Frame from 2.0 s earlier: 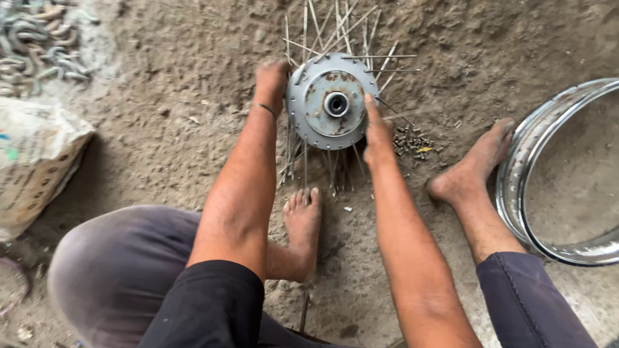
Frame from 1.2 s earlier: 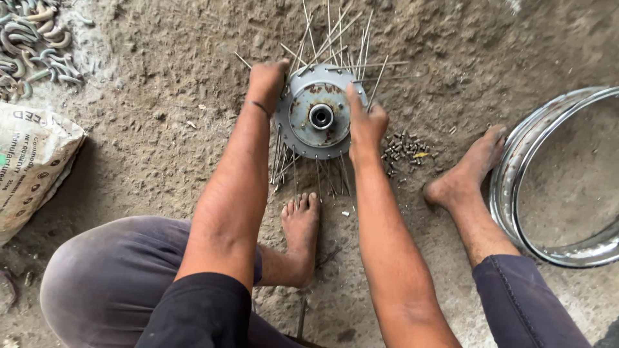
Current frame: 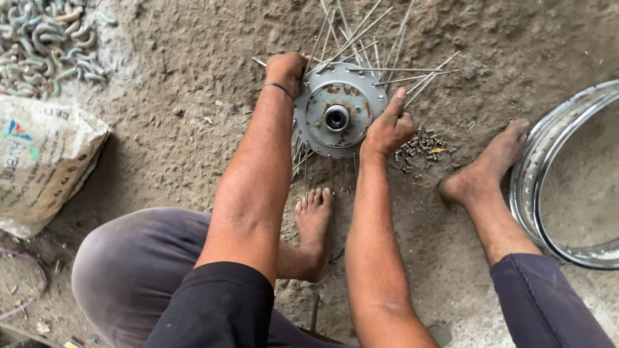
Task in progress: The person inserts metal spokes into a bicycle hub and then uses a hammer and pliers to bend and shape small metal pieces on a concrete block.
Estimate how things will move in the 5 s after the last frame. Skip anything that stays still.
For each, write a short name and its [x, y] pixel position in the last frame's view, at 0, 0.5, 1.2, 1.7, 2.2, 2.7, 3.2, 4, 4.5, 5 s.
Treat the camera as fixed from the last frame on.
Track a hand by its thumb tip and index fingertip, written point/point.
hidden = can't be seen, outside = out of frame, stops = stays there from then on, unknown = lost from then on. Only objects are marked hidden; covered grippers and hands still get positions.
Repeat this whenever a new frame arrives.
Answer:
grey metal wheel hub with spokes: [339, 109] [338, 109] [336, 112] [334, 113] [334, 113] [333, 111] [329, 125] [344, 113] [356, 117] [359, 112]
left hand: [309, 56]/[311, 62] [308, 49]/[305, 57] [298, 59]/[289, 65] [288, 31]/[282, 30] [317, 47]/[301, 53] [280, 41]/[273, 32] [298, 69]/[288, 85] [324, 66]/[319, 38] [339, 52]/[337, 47] [341, 46]/[326, 39]
right hand: [402, 92]/[383, 118] [402, 91]/[391, 108] [396, 91]/[384, 112] [394, 93]/[390, 113] [389, 95]/[381, 110] [390, 99]/[381, 109] [377, 121]/[367, 123] [434, 75]/[408, 55] [448, 58]/[406, 44] [435, 62]/[428, 48]

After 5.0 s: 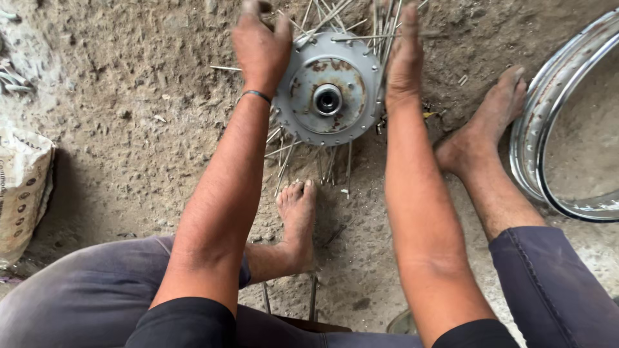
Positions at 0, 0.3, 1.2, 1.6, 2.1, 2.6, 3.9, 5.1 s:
grey metal wheel hub with spokes: [327, 89] [328, 90] [337, 94] [338, 94] [334, 98] [338, 98] [337, 103] [341, 98]
left hand: [292, 10]/[275, 1] [295, 9]/[289, 30] [269, 11]/[262, 10] [310, 27]/[300, 41] [302, 12]/[295, 15] [349, 4]/[342, 5] [336, 42]/[338, 38] [360, 8]/[359, 12]
right hand: [408, 17]/outside [401, 35]/[395, 61] [388, 37]/[380, 75] [383, 37]/[376, 67] [377, 39]/[373, 73] [385, 44]/[376, 75] [396, 69]/[391, 59] [454, 37]/[420, 28]

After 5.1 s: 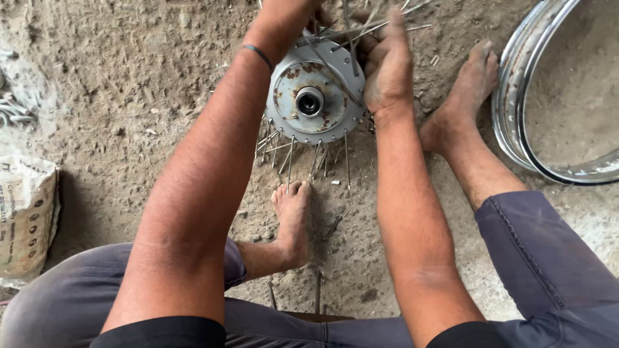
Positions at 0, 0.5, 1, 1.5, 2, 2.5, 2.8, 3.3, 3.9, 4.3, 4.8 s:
grey metal wheel hub with spokes: [314, 91] [310, 89] [312, 89] [311, 90] [313, 94] [318, 78] stops
left hand: [320, 4]/[320, 8] [235, 59]/[237, 76] [257, 99]/[267, 114] [252, 59]/[255, 76] [281, 40]/[286, 40] [272, 20]/outside [225, 40]/[225, 40] [261, 118]/[260, 113] [276, 161]/[275, 145] [30, 131]/[80, 133] outside
right hand: [396, 14]/[368, 12] [419, 81]/[408, 95] [356, 114]/[360, 90] [378, 49]/[347, 53] [379, 14]/[342, 16] outside [408, 4]/[404, 2] [379, 125]/[376, 112] [418, 83]/[418, 88] [399, 155]/[423, 147] [188, 143]/[203, 126]

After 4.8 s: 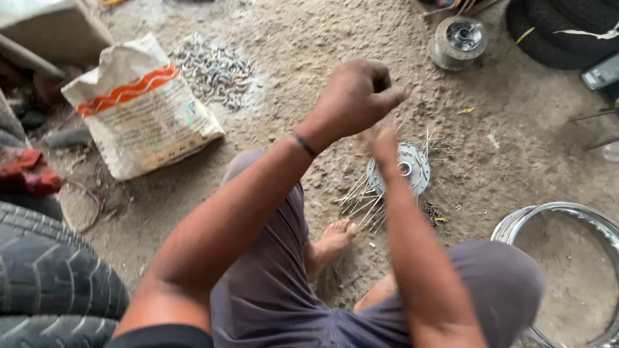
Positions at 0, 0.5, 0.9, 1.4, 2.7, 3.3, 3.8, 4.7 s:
left hand: [404, 102]/[389, 107] [371, 201]/[366, 195] [393, 167]/[388, 166] [259, 126]/[267, 126] outside outside outside outside
right hand: [366, 135]/[372, 135] [452, 196]/[456, 179] [399, 188]/[399, 180] [423, 51]/[427, 55] outside unknown

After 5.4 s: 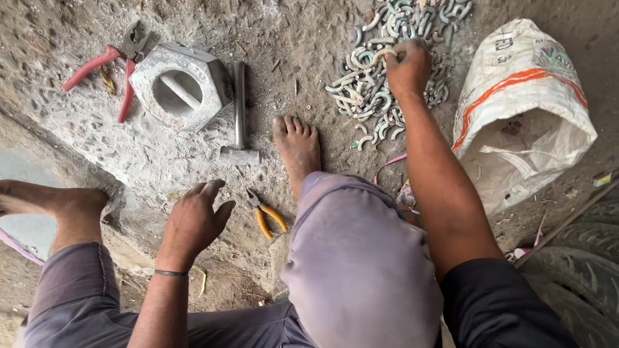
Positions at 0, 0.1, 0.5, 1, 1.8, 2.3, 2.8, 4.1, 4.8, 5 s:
steel hammer: [240, 122] [240, 122] [240, 122] [240, 122] [240, 122] [240, 144] [192, 99] [211, 88] [210, 68] [231, 69]
beige C-shaped metal piece: [382, 55] [380, 62] [315, 65] [275, 55] stops
left hand: [232, 204]/[220, 183] [231, 201]/[220, 181] [232, 197]/[222, 179] [237, 191]/[228, 179] [173, 161]/[171, 156] [165, 129]/[161, 126] [172, 133]/[171, 137] [178, 135]/[179, 141] [178, 137]/[174, 140] [155, 133]/[156, 126]
right hand: [388, 56]/[396, 56] [384, 64]/[392, 63] [325, 64]/[331, 60] [384, 56]/[382, 47] [206, 109]/[207, 104] [239, 140]/[227, 140] [185, 146]/[197, 143] [165, 140]/[180, 125] [216, 99]/[238, 107] [237, 101]/[251, 113]

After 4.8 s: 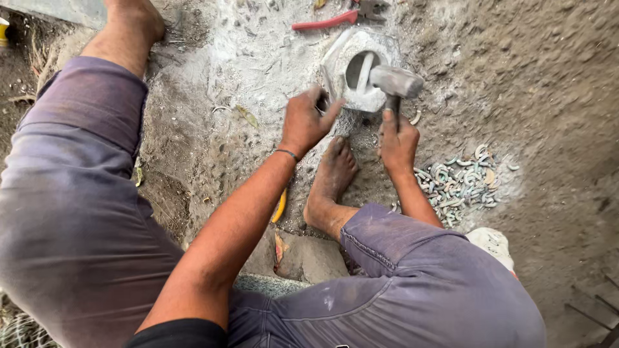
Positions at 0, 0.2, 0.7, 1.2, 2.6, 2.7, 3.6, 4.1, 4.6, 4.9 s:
steel hammer: [395, 89] [401, 104] [414, 115] [437, 153] [405, 88] [437, 132] [377, 116] [361, 101] [365, 90] [360, 105]
small grey-green curved metal piece: [337, 83] [337, 82] [336, 80] [338, 82] [344, 87] [343, 90] [339, 94] [334, 94] [337, 95] [333, 99]
left hand: [336, 100]/[326, 97] [335, 83]/[338, 79] [329, 87]/[324, 91] [329, 90]/[323, 94] [336, 100]/[327, 98] [335, 102]/[326, 100] stops
right hand: [385, 112]/[381, 128] [392, 128]/[381, 140] [391, 122]/[386, 109] [386, 129]/[379, 119] [389, 115]/[388, 126] [395, 125]/[388, 129] [371, 124]/[375, 124] [361, 119]/[378, 129] [370, 123]/[380, 124] [363, 126]/[374, 127]

